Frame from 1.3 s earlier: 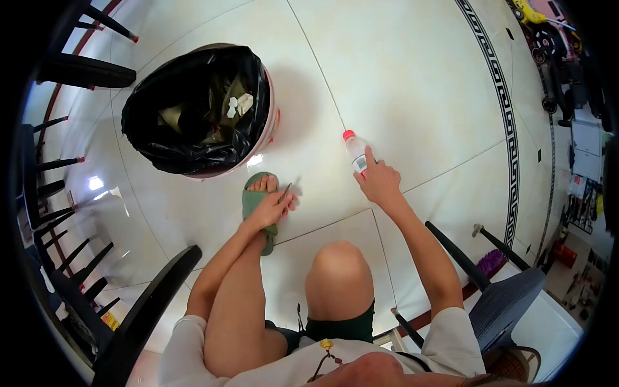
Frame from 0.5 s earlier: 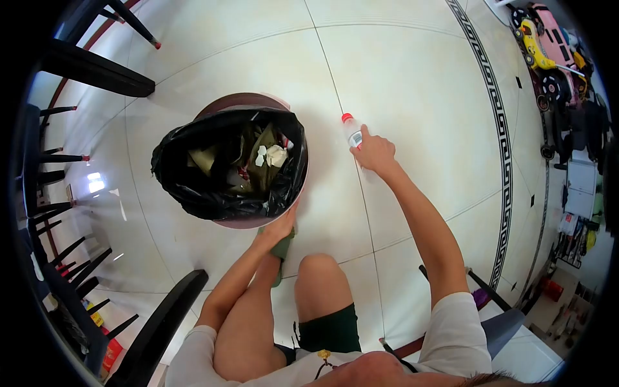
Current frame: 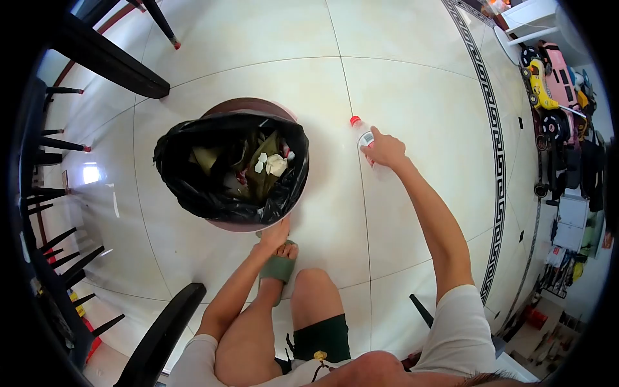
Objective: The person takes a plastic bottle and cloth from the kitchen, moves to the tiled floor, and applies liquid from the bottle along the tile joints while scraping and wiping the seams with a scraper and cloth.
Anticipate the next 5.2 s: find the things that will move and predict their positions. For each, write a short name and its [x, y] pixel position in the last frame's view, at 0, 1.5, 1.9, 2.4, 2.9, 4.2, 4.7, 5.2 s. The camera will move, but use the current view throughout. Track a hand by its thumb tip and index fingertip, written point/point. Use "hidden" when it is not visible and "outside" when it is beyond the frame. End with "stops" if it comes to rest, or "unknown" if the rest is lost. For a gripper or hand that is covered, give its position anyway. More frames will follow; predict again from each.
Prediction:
clear plastic bottle with red cap: [367, 141] [365, 131] [377, 218] [376, 288] [374, 307] [370, 352] [367, 363] [371, 352]
left hand: [287, 209]/[288, 203] [281, 220]/[280, 216] [281, 216]/[280, 215] [280, 215]/[279, 210] [279, 215]/[279, 210] [281, 212]/[278, 204] [279, 208]/[276, 200] [277, 208]/[275, 200]
right hand: [364, 151]/[376, 132] [358, 137]/[370, 122] [372, 227]/[383, 204] [371, 298]/[385, 276] [368, 316]/[383, 298] [365, 356]/[379, 346] [364, 365]/[377, 357] [365, 357]/[379, 347]

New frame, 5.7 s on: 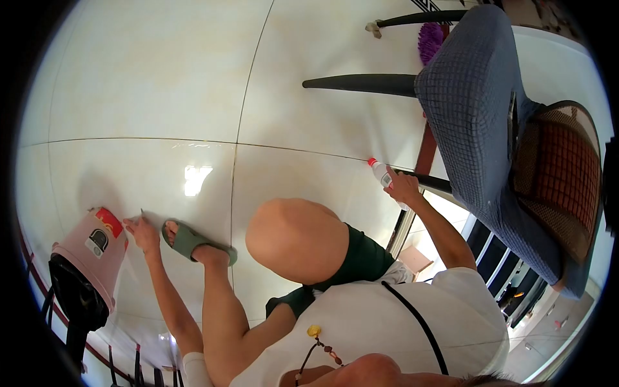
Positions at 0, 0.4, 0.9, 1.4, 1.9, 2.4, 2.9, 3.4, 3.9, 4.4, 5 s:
clear plastic bottle with red cap: [386, 181] [388, 188] [394, 179] [398, 170] [397, 171] [405, 194] [416, 191] [414, 185] [407, 181] [398, 179] [387, 174]
right hand: [386, 191]/[389, 166] [380, 196]/[401, 178] [391, 188]/[399, 179] [396, 177]/[404, 170] [391, 179]/[401, 174] [400, 192]/[409, 191] [412, 191]/[423, 184] [411, 191]/[420, 179] [406, 191]/[413, 173] [402, 190]/[404, 169] [390, 187]/[388, 165]

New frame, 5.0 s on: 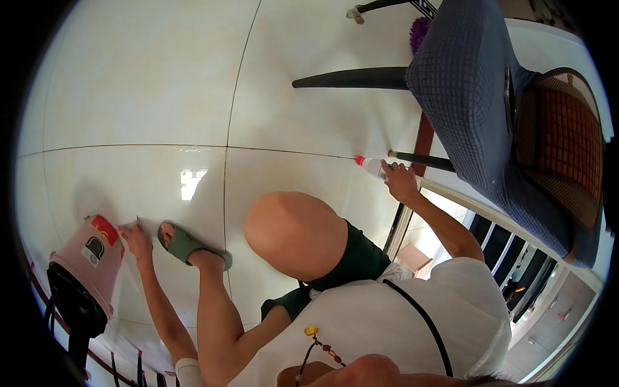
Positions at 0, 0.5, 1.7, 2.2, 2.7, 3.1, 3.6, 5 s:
clear plastic bottle with red cap: [384, 171] [348, 171] [393, 192] [373, 197] [371, 199] [390, 187] [399, 188] [414, 186]
folded green cloth with thin scraper: hidden hidden [144, 250] [137, 163] [129, 134] stops
left hand: [137, 230]/[135, 225] [137, 229]/[134, 226] [135, 228]/[133, 227] [133, 120]/[136, 110] [137, 86]/[140, 70] stops
right hand: [388, 184]/[385, 161] [354, 185]/[352, 158] [387, 190]/[401, 191] [367, 194]/[380, 198] [365, 197]/[382, 197] [383, 193]/[400, 176] [394, 195]/[408, 177] [408, 189]/[423, 179]

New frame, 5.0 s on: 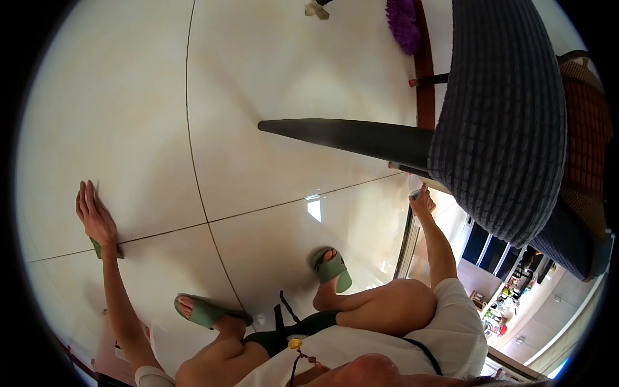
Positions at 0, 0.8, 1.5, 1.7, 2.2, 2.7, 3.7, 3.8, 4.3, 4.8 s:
clear plastic bottle with red cap: [417, 192] [389, 204] [302, 228] [265, 231] [233, 254] [212, 236] [194, 102] [195, 81] [202, 7] outside
folded green cloth with thin scraper: [105, 248] [105, 251] [97, 260] [96, 266] [94, 267] [92, 269] [92, 267] [93, 268] [90, 258] [89, 252]
left hand: [93, 197]/[88, 180] [94, 200]/[90, 184] [73, 236]/[67, 223] [72, 243]/[66, 232] [74, 244]/[66, 231] [73, 244]/[63, 233] [74, 243]/[65, 231] [75, 245]/[65, 231] [66, 222]/[62, 210] [73, 223]/[69, 211]
right hand: [410, 197]/[425, 182] [382, 213]/[396, 192] [305, 240]/[300, 206] [270, 242]/[258, 206] [235, 266]/[239, 230] [210, 251]/[224, 225] [175, 105]/[201, 78] [173, 86]/[202, 60] [188, 11]/[206, 1] outside

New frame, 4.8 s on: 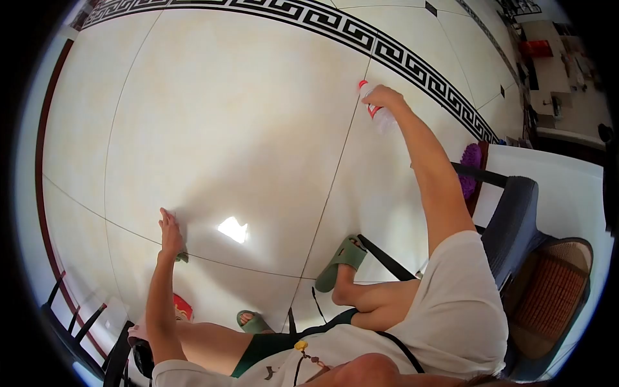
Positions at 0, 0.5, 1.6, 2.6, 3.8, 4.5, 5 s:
clear plastic bottle with red cap: [375, 105] [384, 79] [375, 103] [387, 101] [396, 74] [393, 100] [384, 130]
folded green cloth with thin scraper: [181, 253] [181, 249] [310, 171] [248, 167] [235, 170] stops
left hand: [174, 224]/[171, 211] [172, 221]/[168, 211] [321, 185]/[341, 169] [240, 174]/[243, 158] [229, 181]/[232, 161] stops
right hand: [366, 104]/[374, 98] [369, 74]/[376, 70] [364, 102]/[384, 95] [377, 100]/[395, 88] [392, 72]/[389, 62] [388, 105]/[386, 87] [378, 138]/[380, 119]

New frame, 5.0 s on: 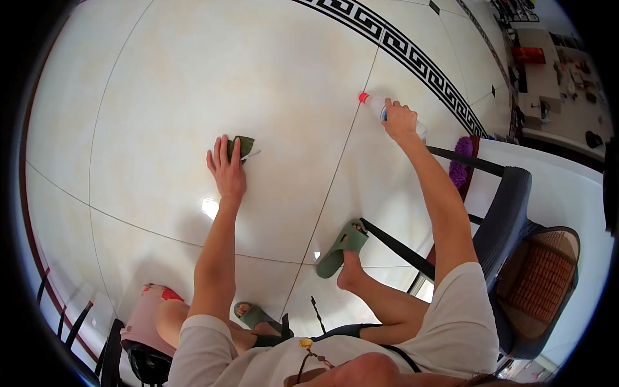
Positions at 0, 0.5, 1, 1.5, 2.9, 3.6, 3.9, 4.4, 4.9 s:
clear plastic bottle with red cap: [393, 115] [380, 146] [366, 185] [352, 218] [278, 263] [92, 178] [85, 180] [78, 179] [82, 154]
folded green cloth with thin scraper: [240, 148] [240, 149] [240, 149] [239, 150] [124, 188] [120, 261] [119, 260] [122, 241] [119, 250]
left hand: [236, 158]/[238, 139] [236, 159]/[237, 140] [236, 159]/[238, 141] [236, 158]/[238, 141] [117, 187]/[110, 178] [128, 252]/[110, 235] [127, 254]/[113, 235] [127, 248]/[120, 234] [115, 245]/[119, 234]
right hand: [387, 122]/[389, 105] [375, 155]/[380, 134] [361, 193]/[367, 171] [349, 225]/[354, 202] [273, 277]/[285, 245] [99, 179]/[84, 170] [91, 179]/[79, 179] [82, 179]/[78, 178] [84, 154]/[81, 154]

